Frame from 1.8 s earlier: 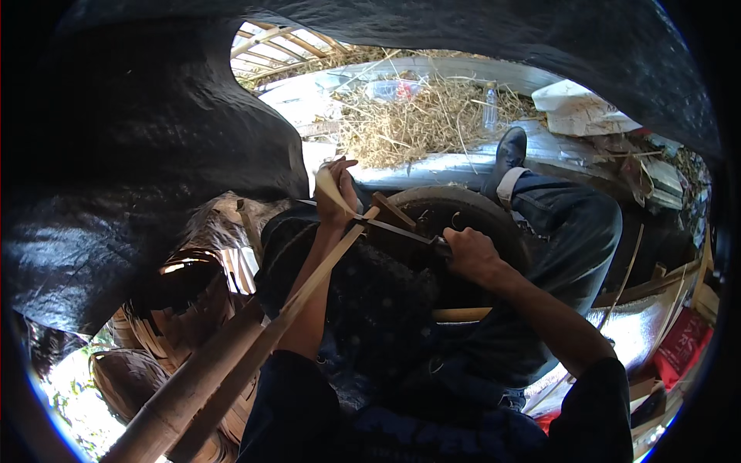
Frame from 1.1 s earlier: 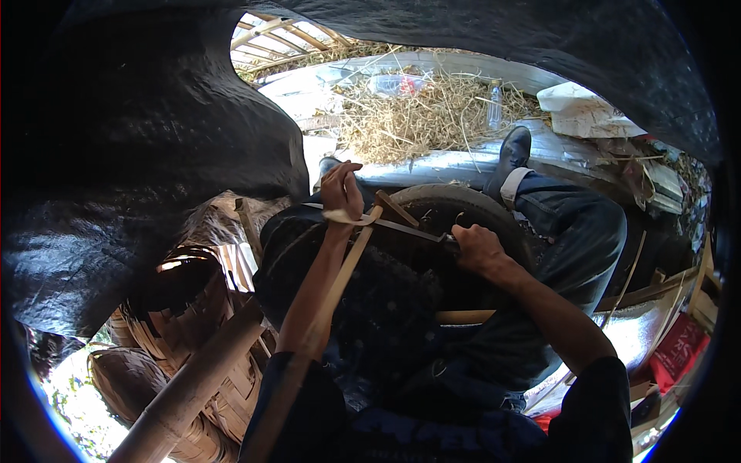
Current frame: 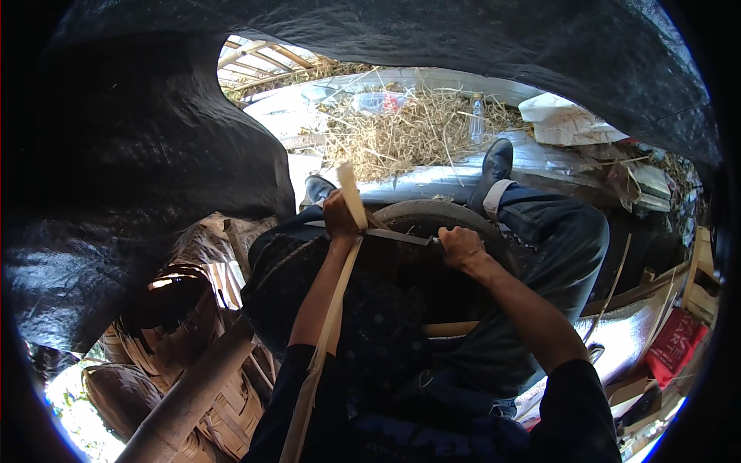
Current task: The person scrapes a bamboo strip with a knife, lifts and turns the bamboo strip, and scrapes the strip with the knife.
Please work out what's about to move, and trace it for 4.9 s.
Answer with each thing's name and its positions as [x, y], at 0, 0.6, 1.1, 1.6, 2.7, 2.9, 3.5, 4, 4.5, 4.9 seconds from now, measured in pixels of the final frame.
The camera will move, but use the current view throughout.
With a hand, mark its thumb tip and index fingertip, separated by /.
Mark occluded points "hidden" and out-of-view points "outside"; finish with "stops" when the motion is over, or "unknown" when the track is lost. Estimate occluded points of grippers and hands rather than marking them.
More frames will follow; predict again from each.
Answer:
long bamboo strip: [324, 336] [324, 383] [263, 423] outside outside outside outside outside stops
long knife with metal handle: [399, 237] [393, 232] [396, 224] [457, 259] [411, 318] [380, 323] [371, 341] [365, 343] [345, 299] [375, 280]
thin bamboo shaving: [351, 194] [435, 153] stops
left hand: [345, 190]/[350, 189] outside [163, 462]/outside [71, 399]/[125, 442] [62, 375]/[75, 363] [71, 386]/[113, 391] [106, 438]/[166, 448] outside/[208, 462] outside outside
right hand: [449, 248]/[449, 239] [449, 243]/[448, 237] [457, 296]/[460, 281] [493, 349]/[509, 321] [458, 410]/[469, 378] [439, 418]/[435, 407] [454, 408]/[460, 381] [447, 399]/[452, 375] [410, 356]/[415, 336] [431, 328]/[432, 310]

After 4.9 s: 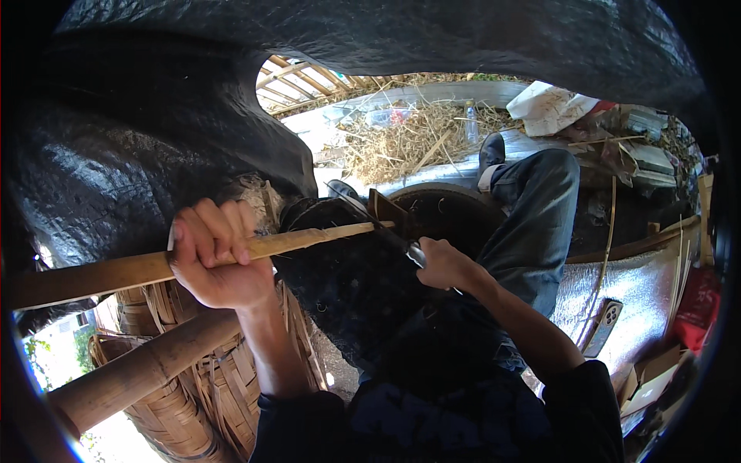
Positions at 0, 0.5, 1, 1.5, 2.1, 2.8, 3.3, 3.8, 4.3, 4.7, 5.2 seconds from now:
long bamboo strip: [262, 247] [210, 239] [201, 237] [243, 252] [244, 249] [251, 249] [257, 238] [249, 245] [257, 237] [259, 239] [272, 239]
long knife with metal handle: [379, 226] [403, 213] [420, 188] [387, 242] [387, 255] [383, 258] [388, 241] [403, 228] [363, 243] [374, 221] [377, 222]
left hand: [173, 228]/[209, 261] [116, 221]/[143, 257] [117, 227]/[145, 259] [161, 241]/[185, 270] [165, 223]/[190, 244] [168, 222]/[190, 224] [187, 209]/[202, 221] [184, 213]/[198, 230] [172, 200]/[201, 233] [161, 219]/[196, 259] [184, 225]/[209, 264]
right hand: [430, 270]/[431, 257] [444, 251]/[443, 241] [455, 244]/[461, 238] [435, 295]/[436, 274] [439, 327]/[441, 298] [440, 327]/[442, 304] [435, 313]/[434, 295] [439, 313]/[441, 297] [415, 335]/[419, 299] [437, 330]/[442, 281] [436, 316]/[441, 272]

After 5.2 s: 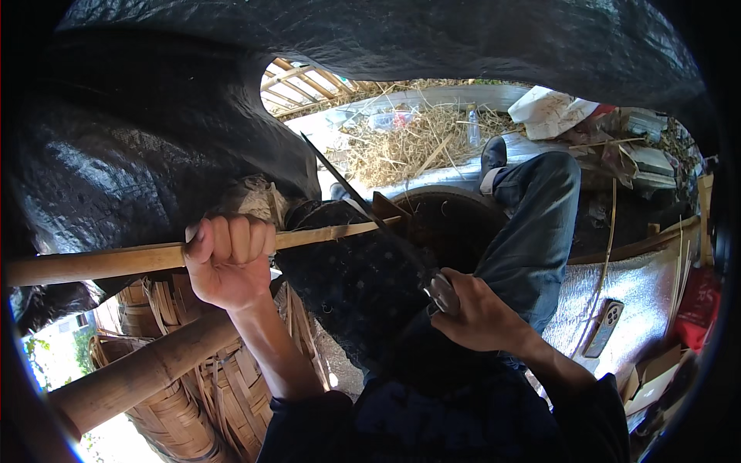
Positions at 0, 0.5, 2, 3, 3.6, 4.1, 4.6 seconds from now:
long bamboo strip: [281, 241] [197, 217] [210, 249] [227, 260] [242, 240] [245, 243] [247, 257]
long knife with metal handle: [382, 225] [395, 212] [354, 248] [357, 214] [361, 253] [371, 237] [364, 211]
left hand: [193, 227]/[217, 266] [155, 228]/[233, 236] [106, 216]/[154, 252] [128, 208]/[168, 240] [127, 184]/[178, 234] [125, 206]/[172, 238] [132, 210]/[184, 247]
right hand: [440, 316]/[445, 274] [450, 312]/[458, 272] [430, 351]/[427, 318] [439, 345]/[439, 310] [423, 350]/[426, 318] [426, 346]/[423, 317] [438, 335]/[439, 288]

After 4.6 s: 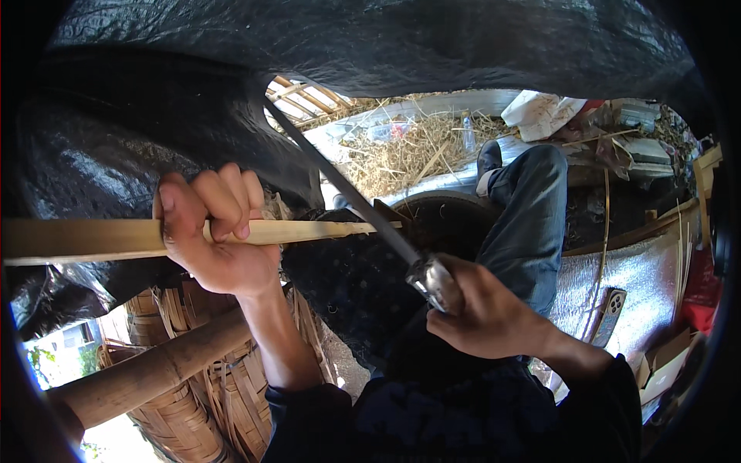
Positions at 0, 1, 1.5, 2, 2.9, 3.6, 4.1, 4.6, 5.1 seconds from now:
long bamboo strip: [261, 231] [257, 227] [272, 217] [270, 217] [292, 213] [277, 221] [289, 222] [280, 218] [292, 208]
long knife with metal handle: [361, 205] [380, 171] [399, 192] [358, 207] [355, 229] [347, 196] [361, 237] [369, 233] [366, 231]
left hand: [166, 188]/[206, 225] [157, 192]/[194, 231] [154, 195]/[211, 226] [210, 166]/[221, 210] [257, 154]/[243, 206] [199, 170]/[228, 221] [211, 168]/[238, 221] [207, 162]/[229, 215] [202, 162]/[233, 200]
right hand: [435, 317]/[433, 273] [452, 319]/[448, 264] [459, 316]/[456, 284] [434, 329]/[434, 296] [416, 328]/[419, 286] [426, 324]/[426, 285] [429, 324]/[430, 283] [430, 319]/[429, 284] [420, 333]/[424, 303]

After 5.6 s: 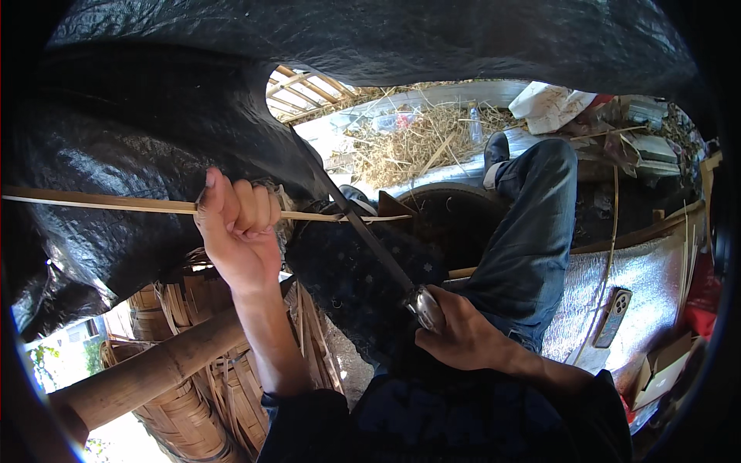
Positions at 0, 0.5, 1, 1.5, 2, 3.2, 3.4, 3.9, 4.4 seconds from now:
long bamboo strip: [286, 215] [284, 221] [289, 216] [288, 215] [298, 227] [297, 230] [301, 231] [286, 227] [264, 226]
long knife with metal handle: [361, 229] [371, 220] [363, 190] [362, 199] [376, 203] [368, 230] [382, 245] [389, 229] [365, 234]
left hand: [206, 175]/[226, 225] [218, 183]/[230, 238] [219, 179]/[232, 234] [219, 177]/[230, 230] [233, 213]/[236, 245] [249, 235]/[244, 243] [255, 239]/[248, 253] [223, 205]/[230, 245] [188, 193]/[212, 242]
right hand: [422, 334]/[426, 296] [424, 327]/[427, 299] [428, 327]/[428, 292] [431, 323]/[431, 284] [440, 316]/[436, 282] [437, 335]/[437, 306] [431, 315]/[431, 284] [431, 308]/[436, 275] [405, 313]/[408, 286]

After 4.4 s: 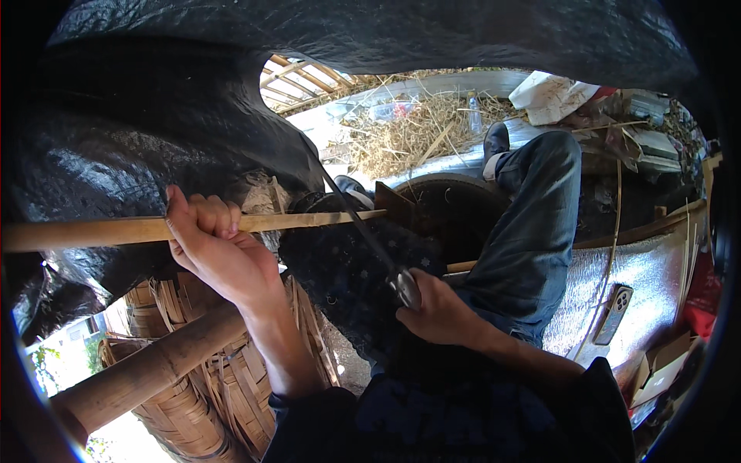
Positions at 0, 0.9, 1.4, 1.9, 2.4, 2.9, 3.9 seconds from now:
long bamboo strip: [252, 223] [251, 228] [257, 227] [246, 231] [258, 236] [245, 241] [190, 249]
long knife with metal handle: [361, 228] [372, 216] [382, 227] [383, 201] [337, 224] [319, 235] [337, 230]
left hand: [171, 191]/[198, 242] [175, 197]/[196, 243] [181, 196]/[201, 242] [158, 214]/[190, 253] [181, 211]/[208, 255] [173, 210]/[198, 254] [198, 200]/[225, 249]
right hand: [403, 311]/[406, 283] [408, 290]/[415, 264] [426, 283]/[436, 266] [443, 295]/[450, 262] [413, 330]/[415, 297] [402, 337]/[394, 314] [410, 324]/[406, 294]

